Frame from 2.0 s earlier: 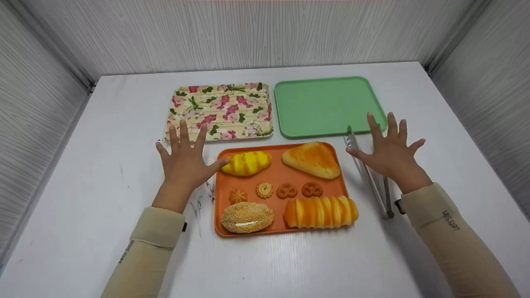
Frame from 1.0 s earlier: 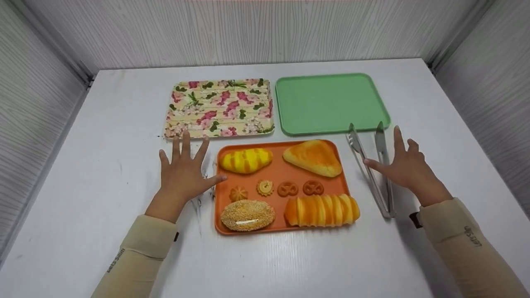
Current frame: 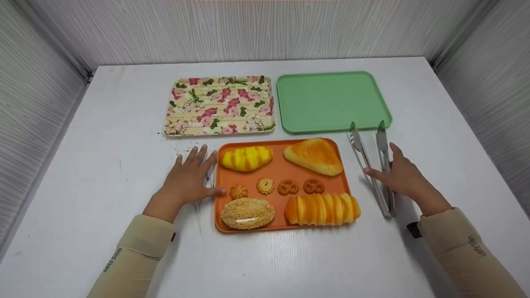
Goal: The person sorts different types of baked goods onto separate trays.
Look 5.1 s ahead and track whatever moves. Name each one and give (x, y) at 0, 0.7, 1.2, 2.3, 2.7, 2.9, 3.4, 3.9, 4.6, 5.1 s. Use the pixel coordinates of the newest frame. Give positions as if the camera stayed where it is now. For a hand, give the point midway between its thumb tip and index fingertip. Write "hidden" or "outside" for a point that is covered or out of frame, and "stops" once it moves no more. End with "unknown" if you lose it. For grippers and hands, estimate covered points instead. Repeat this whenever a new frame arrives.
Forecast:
metal tongs: (377, 169) (377, 169) (379, 168) (374, 157) (365, 162) (361, 164) (352, 168) (351, 168) (353, 164) (361, 137)
triangular bread: (315, 156) (315, 156) (315, 156) (315, 156) (315, 156) (315, 156) (315, 156) (315, 156) (314, 154) (324, 127)
right hand: (375, 152) (373, 151) (375, 151) (364, 143) (352, 151) (348, 154) (341, 159) (340, 160) (344, 156) (353, 129)

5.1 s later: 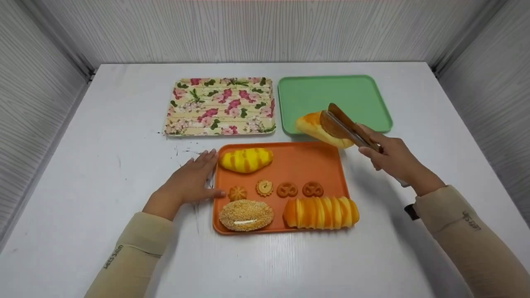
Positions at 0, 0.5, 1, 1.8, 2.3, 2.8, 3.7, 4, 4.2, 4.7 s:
metal tongs: (361, 142) (370, 116) (378, 107) (382, 103) (381, 105) (389, 98) (372, 133) (367, 154) (365, 168) (368, 196)
triangular bread: (325, 130) (339, 103) (351, 95) (360, 92) stops
right hand: (354, 133) (362, 105) (371, 96) (378, 90) (377, 92) (386, 85) (365, 123) (360, 147) (356, 162) (357, 188)

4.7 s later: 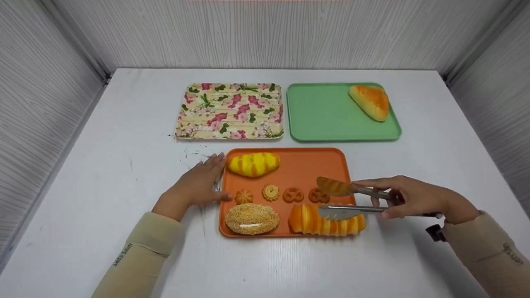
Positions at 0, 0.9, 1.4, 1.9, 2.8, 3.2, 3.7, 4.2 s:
metal tongs: (374, 204) (373, 209) (374, 197) (376, 162) (377, 128) (377, 122) (374, 117) (373, 115)
long ridged orange loaf: (327, 219) (326, 219) (326, 205) (326, 164) (334, 124) (338, 114) (342, 106) (343, 105)
right hand: (363, 195) (363, 204) (367, 191) (367, 156) (366, 121) (367, 113) (366, 106) (365, 103)

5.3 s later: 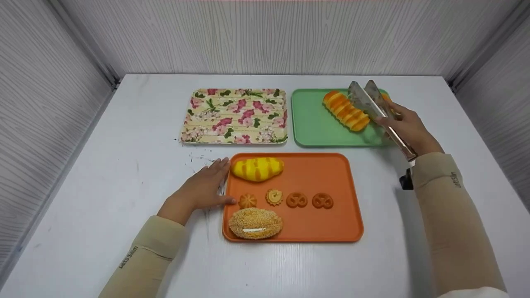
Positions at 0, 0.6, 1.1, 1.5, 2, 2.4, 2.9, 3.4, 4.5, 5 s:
metal tongs: (383, 118) (374, 126) (343, 138) (323, 147) (306, 161) (302, 166) (302, 166) (309, 153) (335, 124) (340, 125)
yellow striped croissant: (258, 169) (258, 169) (258, 169) (258, 169) (258, 169) (258, 169) (258, 169) (263, 150) (299, 105) (310, 105)
right hand: (377, 105) (366, 113) (335, 128) (312, 139) (295, 154) (290, 161) (290, 161) (300, 148) (328, 114) (332, 113)

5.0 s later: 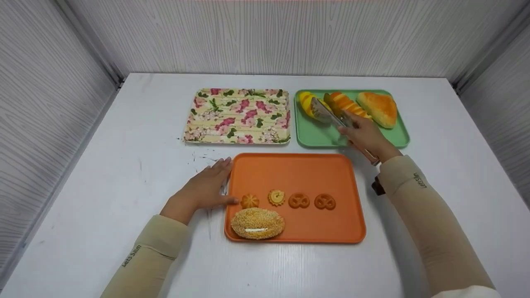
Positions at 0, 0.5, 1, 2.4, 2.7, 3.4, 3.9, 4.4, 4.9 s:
metal tongs: (343, 126) (342, 126) (345, 122) (321, 173) (314, 191) (306, 218) (305, 220) (310, 214) (324, 188)
oval sesame bun: (258, 223) (258, 223) (258, 223) (258, 223) (258, 223) (258, 223) (258, 223) (259, 215) (272, 182)
right hand: (335, 114) (335, 114) (339, 110) (311, 163) (306, 185) (301, 211) (299, 216) (303, 208) (316, 184)

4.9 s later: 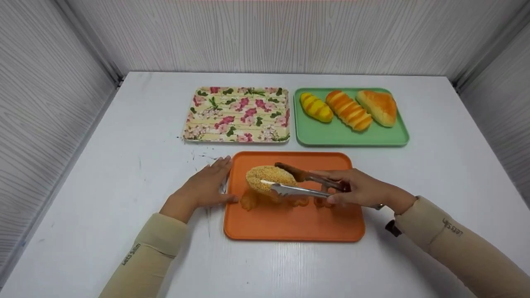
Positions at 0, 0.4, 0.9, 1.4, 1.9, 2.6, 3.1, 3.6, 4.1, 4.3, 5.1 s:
metal tongs: (323, 186) (340, 163) (357, 149) (361, 146) (363, 145) (369, 161) (366, 183) (366, 195) (366, 197) (366, 196) (352, 178)
oval sesame bun: (271, 180) (294, 149) (317, 130) (323, 128) stops
brown pretzel cookie: (324, 202) (324, 202) (324, 202) (324, 202) (324, 202) (324, 202) (324, 202) (324, 202) (324, 202) (323, 199) (309, 180)
right hand: (316, 182) (332, 157) (348, 142) (352, 137) (355, 135) (359, 152) (356, 178) (354, 191) (355, 194) (354, 193) (341, 175)

